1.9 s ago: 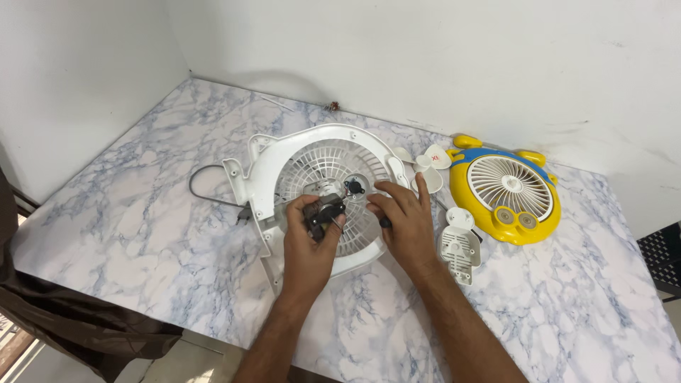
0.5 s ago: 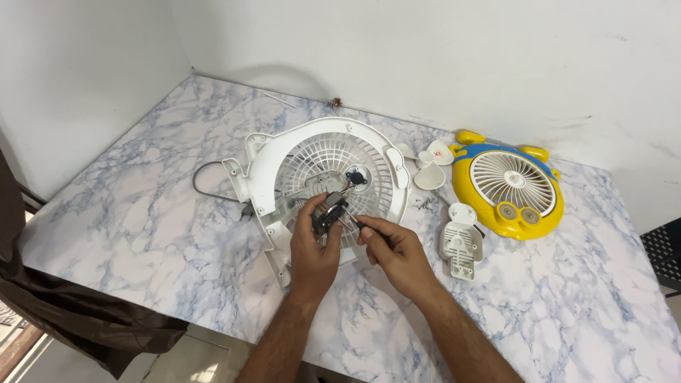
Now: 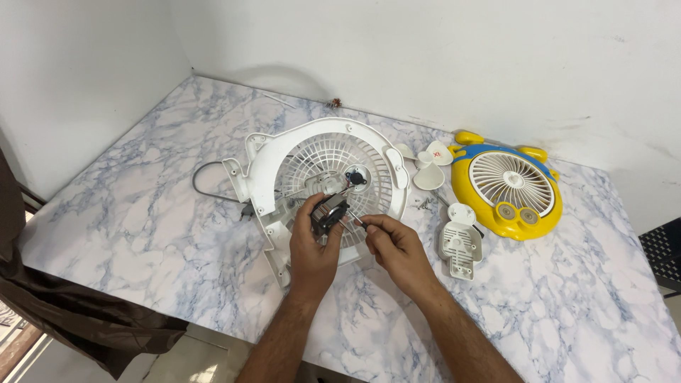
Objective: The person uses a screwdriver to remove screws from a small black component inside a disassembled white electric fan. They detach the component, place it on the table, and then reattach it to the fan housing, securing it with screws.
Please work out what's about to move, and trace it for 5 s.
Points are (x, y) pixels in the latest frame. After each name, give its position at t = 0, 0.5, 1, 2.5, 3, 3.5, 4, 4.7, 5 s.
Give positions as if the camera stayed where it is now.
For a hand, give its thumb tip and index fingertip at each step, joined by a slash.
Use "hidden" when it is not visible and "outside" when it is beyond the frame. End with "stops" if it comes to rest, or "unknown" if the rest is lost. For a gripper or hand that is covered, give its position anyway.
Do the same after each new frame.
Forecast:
black-handled screwdriver: (367, 227) (367, 228) (367, 230) (361, 278) (366, 254) (390, 231) (365, 227) stops
right hand: (371, 229)/(358, 223) (371, 230)/(357, 227) (370, 230)/(355, 228) (360, 261)/(358, 292) (369, 238)/(366, 268) (399, 217)/(383, 241) (370, 237)/(354, 214) stops

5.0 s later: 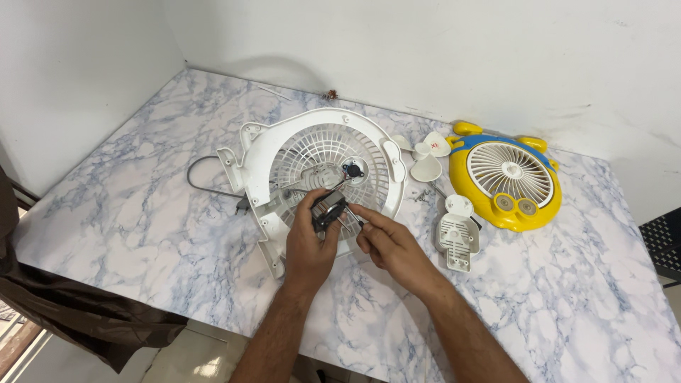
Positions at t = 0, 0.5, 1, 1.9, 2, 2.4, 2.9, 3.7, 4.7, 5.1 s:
small black and grey fan motor: (329, 209) (336, 216) (338, 217) (337, 216) (337, 216) (338, 217) (335, 219) stops
black-handled screwdriver: (361, 223) (373, 233) (367, 227) (360, 225) (363, 223) (367, 229) (362, 226) (366, 229) stops
left hand: (339, 217)/(325, 192) (343, 227)/(336, 198) (344, 229)/(341, 196) (341, 226)/(336, 194) (343, 227)/(337, 195) (344, 228)/(339, 196) (341, 229)/(337, 198) (340, 230)/(337, 198) (351, 229)/(341, 199) (354, 229)/(338, 198)
right hand: (368, 228)/(351, 208) (374, 224)/(354, 213) (363, 230)/(356, 211) (360, 226)/(357, 204) (369, 226)/(363, 212) (373, 229)/(358, 222) (365, 232)/(356, 211) (368, 227)/(351, 230) (374, 229)/(363, 235) (371, 229)/(353, 234)

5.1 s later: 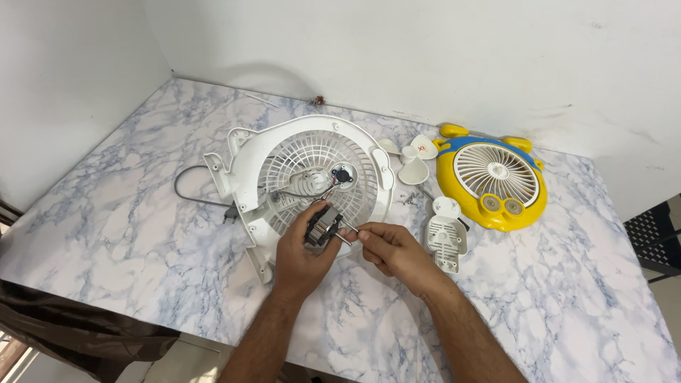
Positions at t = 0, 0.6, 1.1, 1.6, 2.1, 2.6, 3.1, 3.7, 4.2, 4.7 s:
right hand: (360, 233)/(343, 238) (356, 238)/(353, 226) (361, 235)/(347, 241) (358, 245)/(352, 231) (362, 233)/(352, 228) (355, 236)/(344, 225) (359, 238)/(356, 222) (356, 241)/(350, 223) (362, 229)/(342, 236) (353, 237)/(338, 228)

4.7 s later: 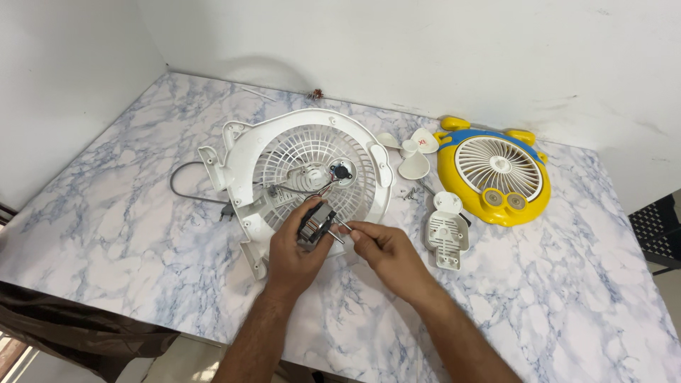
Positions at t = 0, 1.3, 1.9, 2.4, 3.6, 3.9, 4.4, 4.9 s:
right hand: (349, 234)/(334, 225) (353, 235)/(348, 216) (356, 234)/(343, 226) (356, 230)/(351, 223) (351, 237)/(349, 220) (357, 233)/(351, 219) (358, 240)/(347, 216) (362, 236)/(342, 213)

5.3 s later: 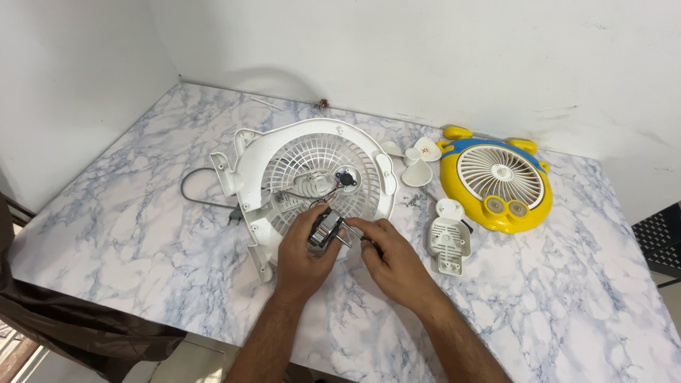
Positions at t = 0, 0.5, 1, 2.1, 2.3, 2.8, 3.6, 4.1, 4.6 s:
black-handled screwdriver: (362, 237) (364, 238) (364, 238) (382, 235) stops
right hand: (366, 246)/(348, 220) (367, 249)/(350, 222) (365, 246)/(352, 224) (357, 238)/(356, 236) (359, 237)/(357, 235) (359, 235)/(352, 235) (359, 234)/(353, 235) (362, 233)/(357, 235) (355, 237)/(356, 236)

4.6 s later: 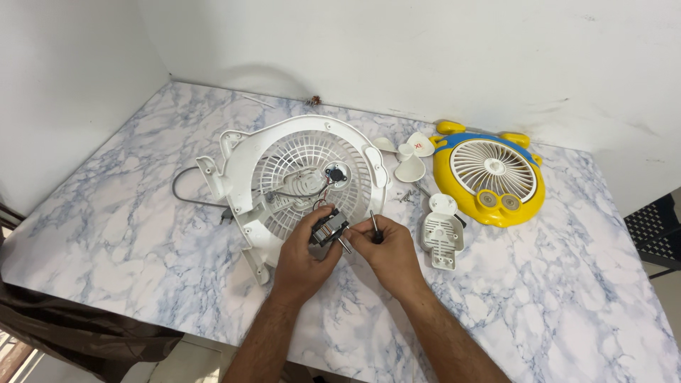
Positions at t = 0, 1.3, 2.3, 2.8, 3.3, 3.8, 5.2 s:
small black and grey fan motor: (330, 228) (329, 224) (327, 221) (328, 222) (324, 222) (320, 221) (324, 215)
black-handled screwdriver: (377, 231) (377, 231) (376, 232) (377, 231) (373, 234) (391, 227) (355, 243)
long metal screw: hidden (348, 226) (343, 232) (346, 230) (342, 233) (366, 224) hidden
left hand: (341, 243)/(328, 211) (339, 240)/(328, 207) (336, 236)/(324, 203) (339, 237)/(326, 203) (336, 236)/(324, 204) (332, 230)/(312, 200) (329, 226)/(314, 197)
right hand: (348, 235)/(349, 234) (349, 231)/(352, 231) (352, 231)/(350, 234) (351, 232)/(354, 236) (351, 233)/(350, 238) (370, 224)/(371, 221) (347, 257)/(337, 225)

